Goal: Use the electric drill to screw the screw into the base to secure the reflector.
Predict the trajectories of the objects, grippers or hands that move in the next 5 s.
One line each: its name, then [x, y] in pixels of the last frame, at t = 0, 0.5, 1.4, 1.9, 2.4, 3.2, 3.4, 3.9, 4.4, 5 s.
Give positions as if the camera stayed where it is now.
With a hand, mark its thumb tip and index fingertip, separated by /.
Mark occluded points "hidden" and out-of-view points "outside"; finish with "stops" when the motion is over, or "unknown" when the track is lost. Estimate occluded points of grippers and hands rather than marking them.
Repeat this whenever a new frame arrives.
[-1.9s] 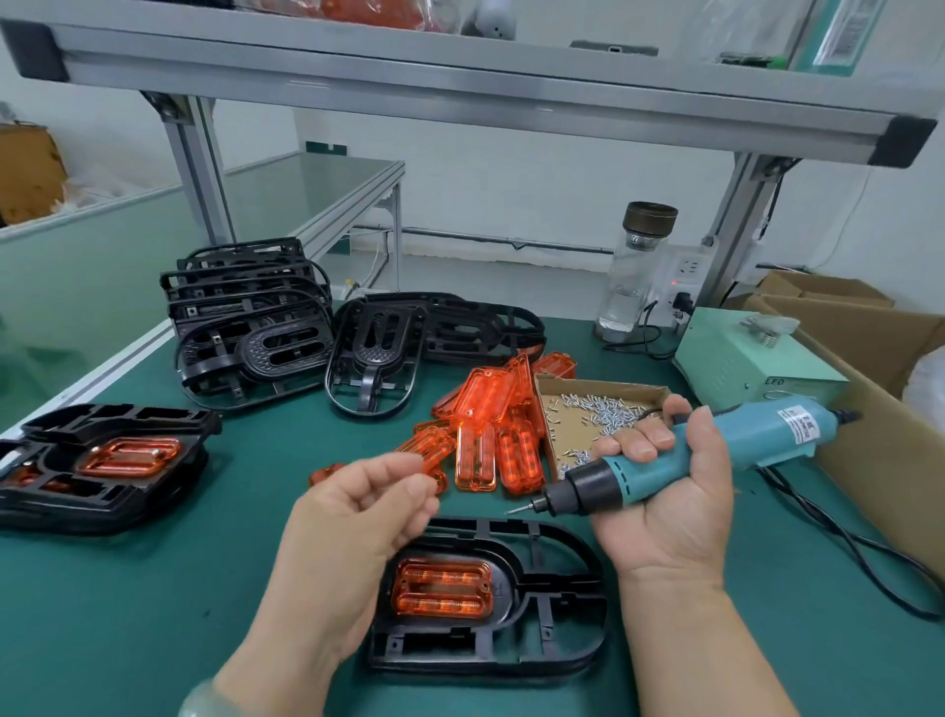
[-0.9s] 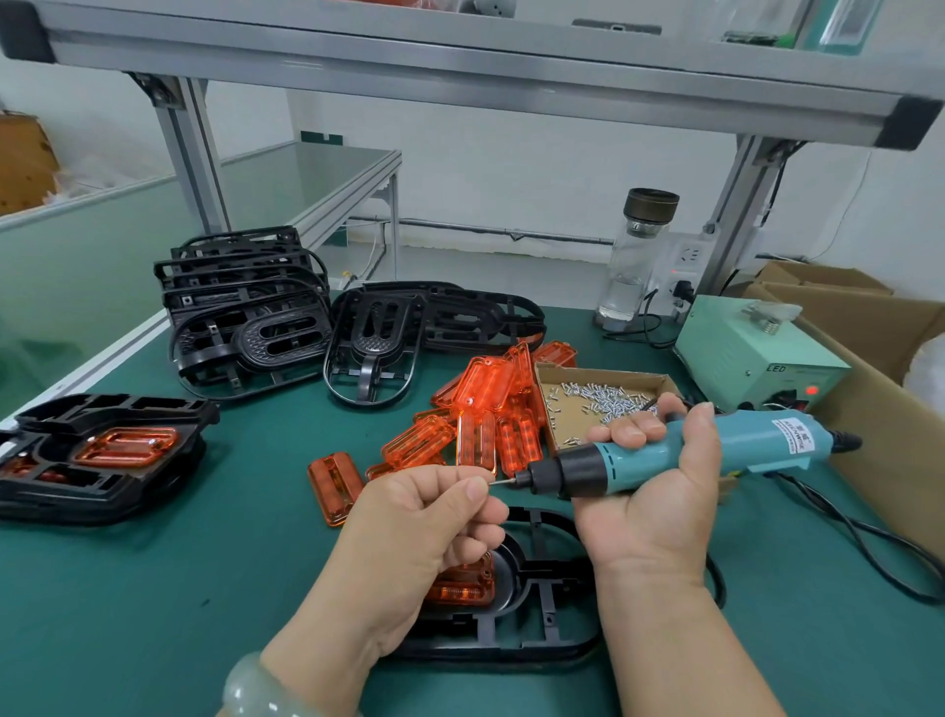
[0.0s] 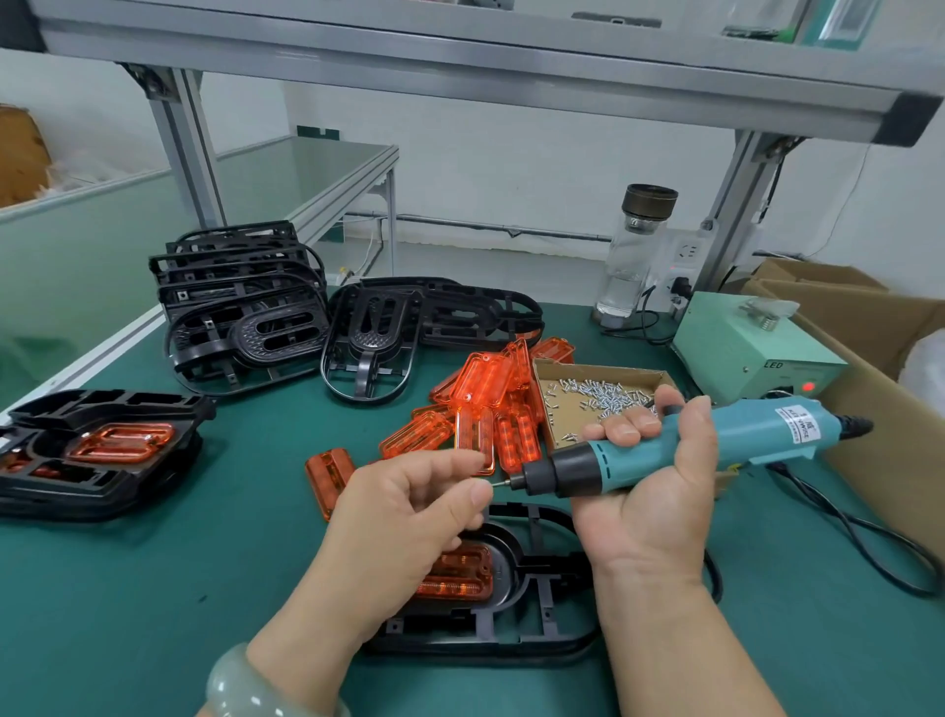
teal electric screwdriver: [691, 442] [706, 438] [681, 403] [676, 400] [669, 400] [600, 376] [617, 383] [609, 390] [654, 402] [686, 403]
small silver screw: [492, 485] [497, 494] [503, 554] [502, 557] [498, 561] hidden hidden hidden hidden hidden
left hand: [490, 483]/[492, 461] [460, 551]/[472, 536] [470, 538]/[492, 523] [470, 539]/[491, 522] [470, 537]/[492, 521] [468, 528]/[494, 512] stops
right hand: [690, 393]/[666, 396] [693, 388]/[672, 391] [621, 388]/[610, 385] [610, 390]/[599, 384] [594, 404]/[581, 387] [515, 406]/[512, 386] [522, 413]/[529, 396] [509, 427]/[519, 408] [562, 419]/[553, 391] [603, 409]/[575, 374]

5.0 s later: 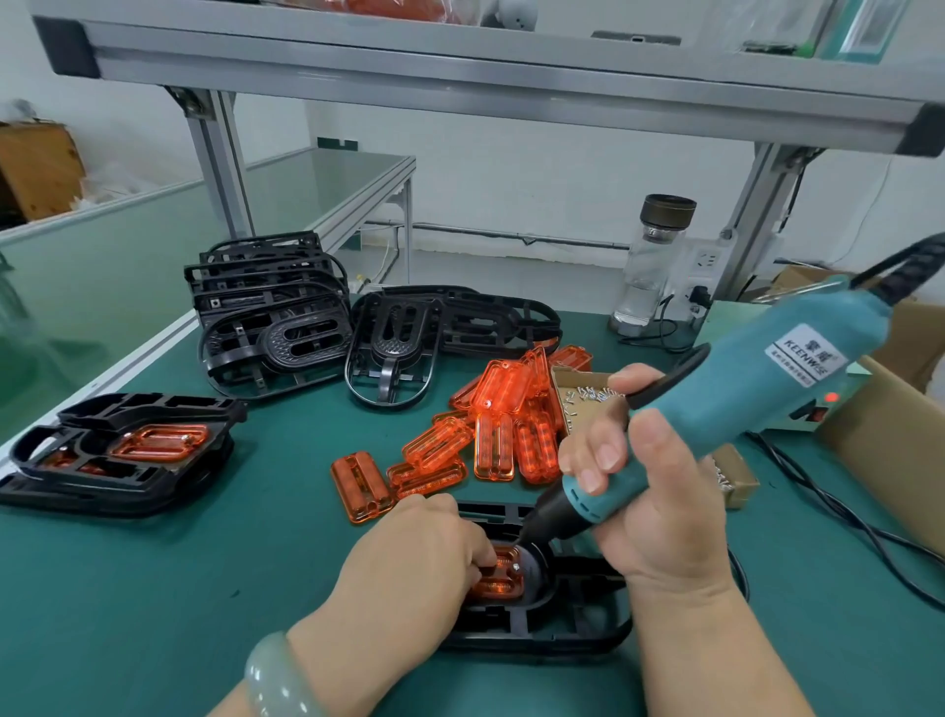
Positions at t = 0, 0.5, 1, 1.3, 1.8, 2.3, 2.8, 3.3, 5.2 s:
teal electric screwdriver: [709, 411] [700, 417] [745, 417] [758, 416] [755, 416] [748, 420] [756, 442] [762, 497] [769, 497]
small silver screw: hidden hidden hidden hidden hidden hidden [466, 459] [499, 525] [502, 530]
left hand: [490, 535]/[512, 515] [487, 535]/[511, 530] [560, 415]/[575, 394] [592, 452]/[615, 444] [591, 424]/[590, 435] [544, 392]/[553, 394] [460, 454]/[473, 446] [472, 515]/[487, 501] [434, 534]/[443, 519]
right hand: [628, 416]/[598, 382] [655, 409]/[617, 388] [722, 401]/[677, 381] [737, 404]/[690, 380] [735, 400]/[683, 379] [730, 393]/[690, 374] [731, 401]/[709, 389] [761, 430]/[741, 442] [757, 439]/[737, 448]

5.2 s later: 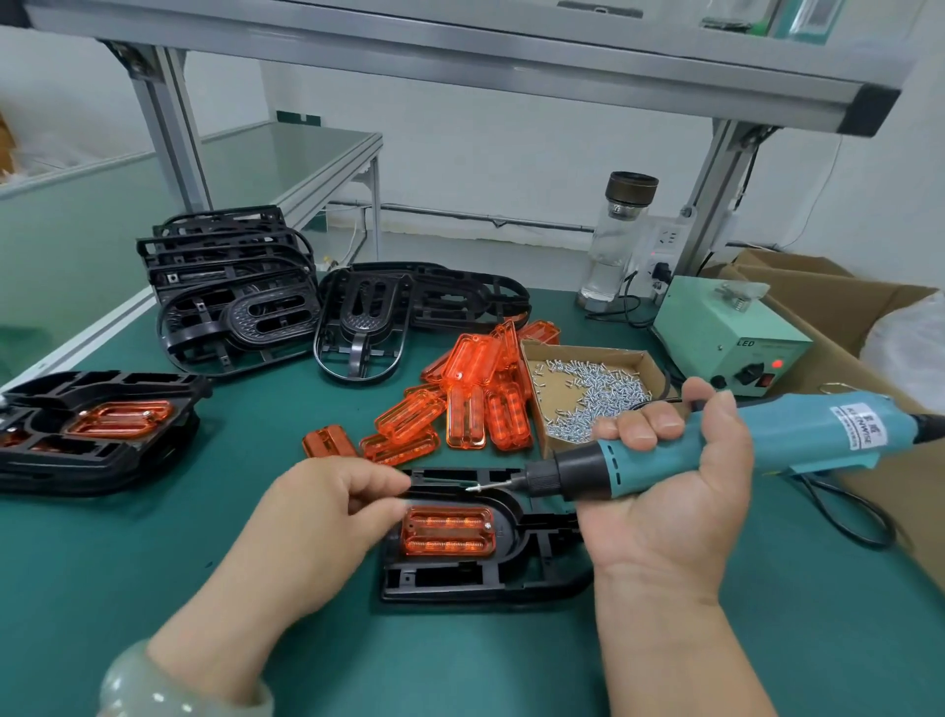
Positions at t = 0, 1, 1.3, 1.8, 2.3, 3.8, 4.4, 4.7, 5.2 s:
teal electric screwdriver: [718, 445] [625, 380] [616, 374] [607, 359] [557, 338] [455, 331] [617, 238] [689, 338] [700, 417]
small silver screw: [474, 489] [450, 507] [452, 516] [450, 520] [448, 525] hidden [445, 527] [445, 527] hidden
left hand: [408, 499]/[417, 483] [456, 545]/[457, 490] [458, 542]/[459, 491] [456, 542]/[460, 491] [457, 542]/[459, 494] [464, 543]/[445, 534] [459, 540]/[466, 499] [459, 540]/[465, 492] [510, 502]/[499, 451]
right hand: [707, 393]/[690, 402] [573, 349]/[571, 357] [556, 350]/[553, 356] [535, 350]/[539, 357] [479, 354]/[480, 349] [389, 397]/[390, 378] [526, 272]/[529, 258] [622, 306]/[632, 320] [694, 365]/[676, 375]

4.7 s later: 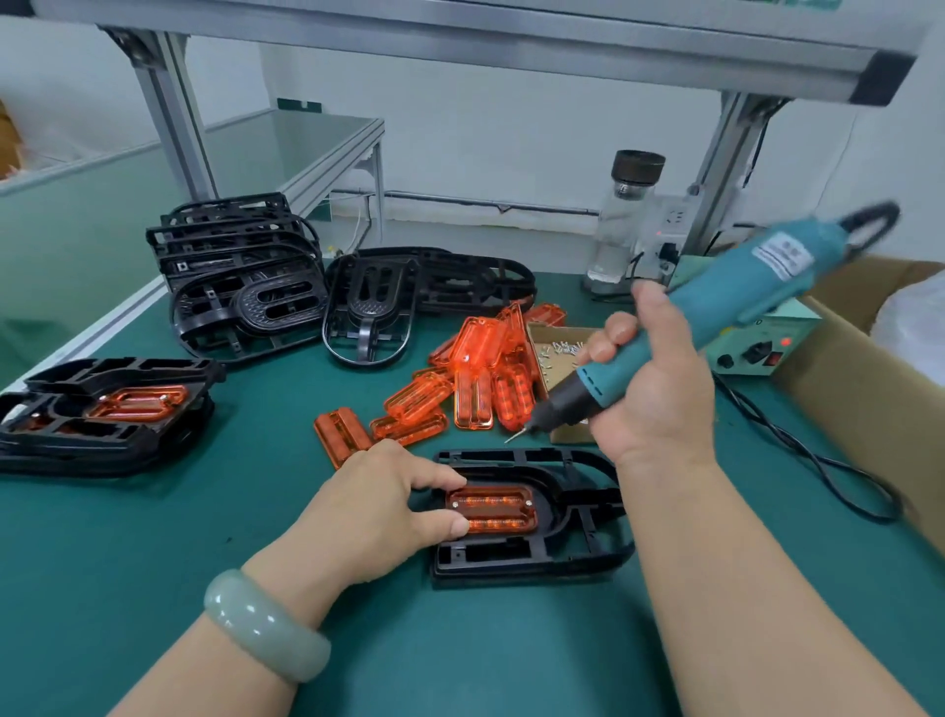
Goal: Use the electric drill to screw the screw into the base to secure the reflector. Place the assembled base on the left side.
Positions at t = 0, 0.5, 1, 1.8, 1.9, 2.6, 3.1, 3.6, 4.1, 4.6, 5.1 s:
teal electric screwdriver: [694, 313] [705, 393] [723, 405] [718, 409] [718, 408] [710, 407] [704, 405] [691, 399] stops
black base with orange reflector: [532, 517] [532, 517] [494, 508] [359, 432] [305, 395] [118, 381] [87, 385] stops
left hand: [468, 515]/[474, 470] [517, 478]/[506, 430] [512, 542]/[502, 442] [435, 493]/[467, 421] [380, 454]/[413, 384] [143, 438]/[184, 373] [191, 395]/[199, 341] [395, 381]/[403, 344] [416, 352]/[383, 327] [386, 359]/[364, 315] [341, 324]/[372, 315]
right hand: [627, 283]/[637, 296] [700, 341]/[682, 351] [731, 351]/[707, 366] [726, 357]/[705, 375] [722, 357]/[703, 374] [713, 354]/[694, 370] [707, 353]/[689, 367] [693, 349]/[676, 363] [691, 346]/[672, 355] stops

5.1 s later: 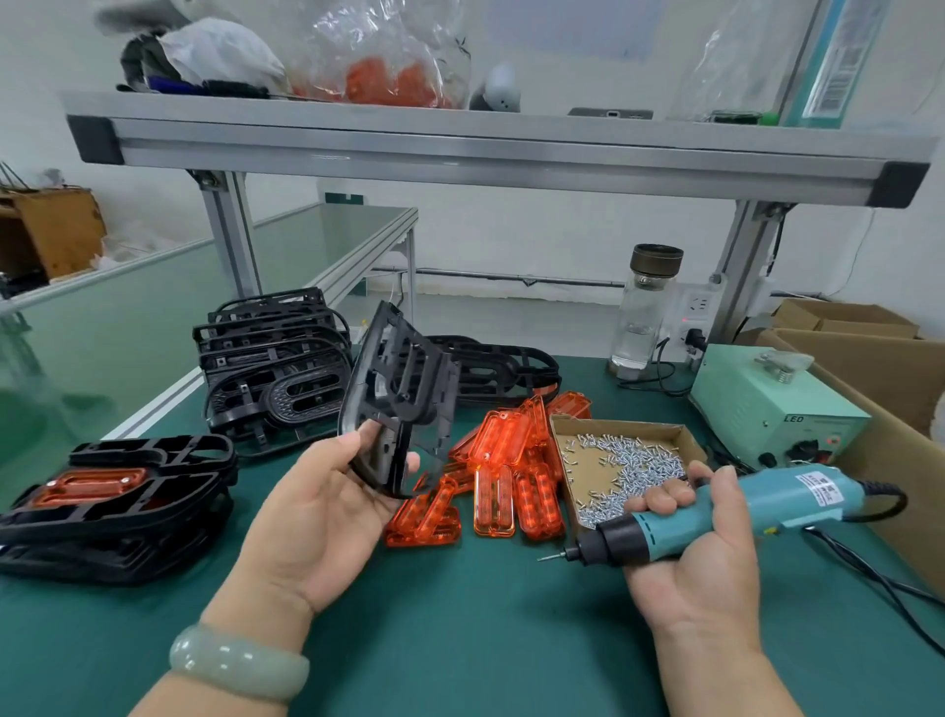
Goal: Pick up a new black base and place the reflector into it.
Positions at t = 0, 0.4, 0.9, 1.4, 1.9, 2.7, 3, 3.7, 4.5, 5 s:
teal electric screwdriver: [723, 514] [726, 515] [742, 520] [743, 521] [741, 522] [744, 521] [739, 519] [729, 517] stops
black plastic base: [399, 399] [420, 439] [407, 542] [452, 567] [472, 592] [487, 603] [502, 650] stops
orange reflector: [422, 510] [422, 510] [422, 510] [422, 510] [422, 510] [422, 510] [422, 510] [425, 500] [446, 495] [490, 535]
left hand: [358, 436]/[390, 426] [380, 476]/[417, 462] [479, 634]/[492, 566] [480, 607]/[498, 662] [492, 582]/[500, 504] [490, 665]/[501, 503] [511, 716]/[508, 536] [442, 507]/[394, 460] [455, 526]/[452, 471] [492, 588]/[494, 505]
right hand: [721, 460]/[699, 468] [725, 461]/[705, 474] [748, 467]/[725, 475] [746, 464]/[726, 478] [743, 463]/[722, 477] [751, 461]/[727, 475] [749, 462]/[724, 474] [736, 461]/[709, 470] stops

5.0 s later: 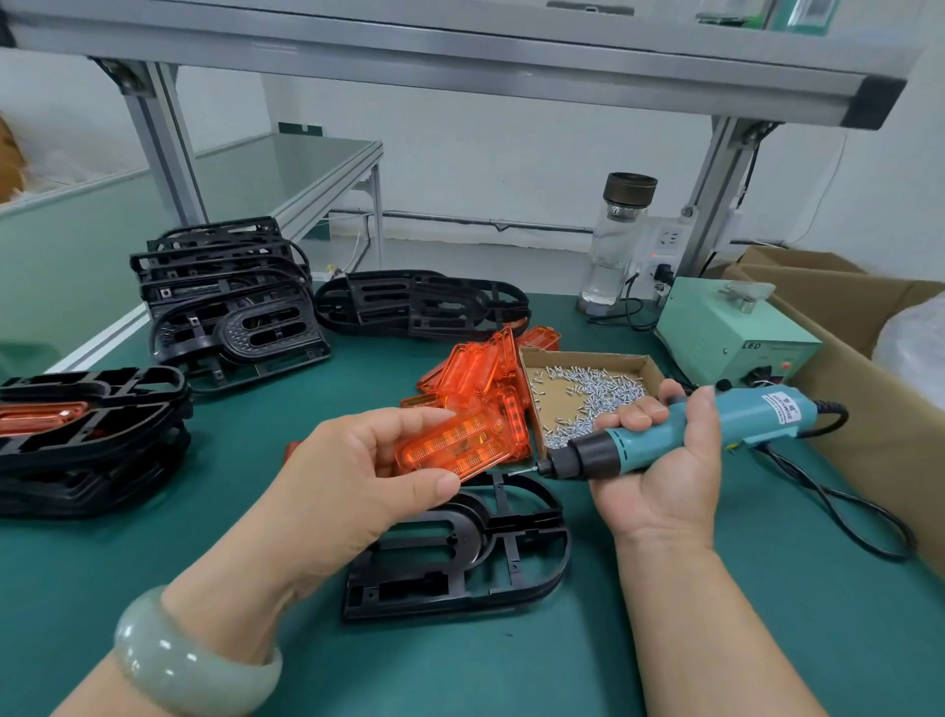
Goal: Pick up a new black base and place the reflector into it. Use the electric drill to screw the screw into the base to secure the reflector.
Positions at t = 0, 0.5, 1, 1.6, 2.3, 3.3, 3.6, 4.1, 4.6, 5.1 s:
teal electric screwdriver: [685, 433] [684, 432] [684, 432] [681, 430] [680, 429] [692, 424] [686, 422] [684, 420] [681, 419] [663, 412]
orange reflector: [455, 444] [446, 456] [416, 519] [415, 538] [430, 538] [463, 516] stops
small silver screw: hidden hidden hidden hidden hidden hidden hidden hidden [544, 369] [413, 401]
left hand: [458, 496]/[461, 422] [443, 483]/[440, 440] [418, 503]/[410, 493] [420, 527]/[404, 506] [436, 525]/[460, 530] [525, 394]/[544, 382] [568, 418]/[553, 424] [578, 415]/[555, 416] [542, 350]/[546, 356] [402, 400]/[414, 386]
right hand: [700, 379]/[670, 389] [696, 378]/[668, 389] [697, 379]/[666, 389] [693, 377]/[665, 388] [692, 375]/[664, 386] [699, 375]/[675, 380] [686, 373]/[668, 377] [684, 371]/[665, 376] [685, 369]/[664, 374] [670, 365]/[648, 366]

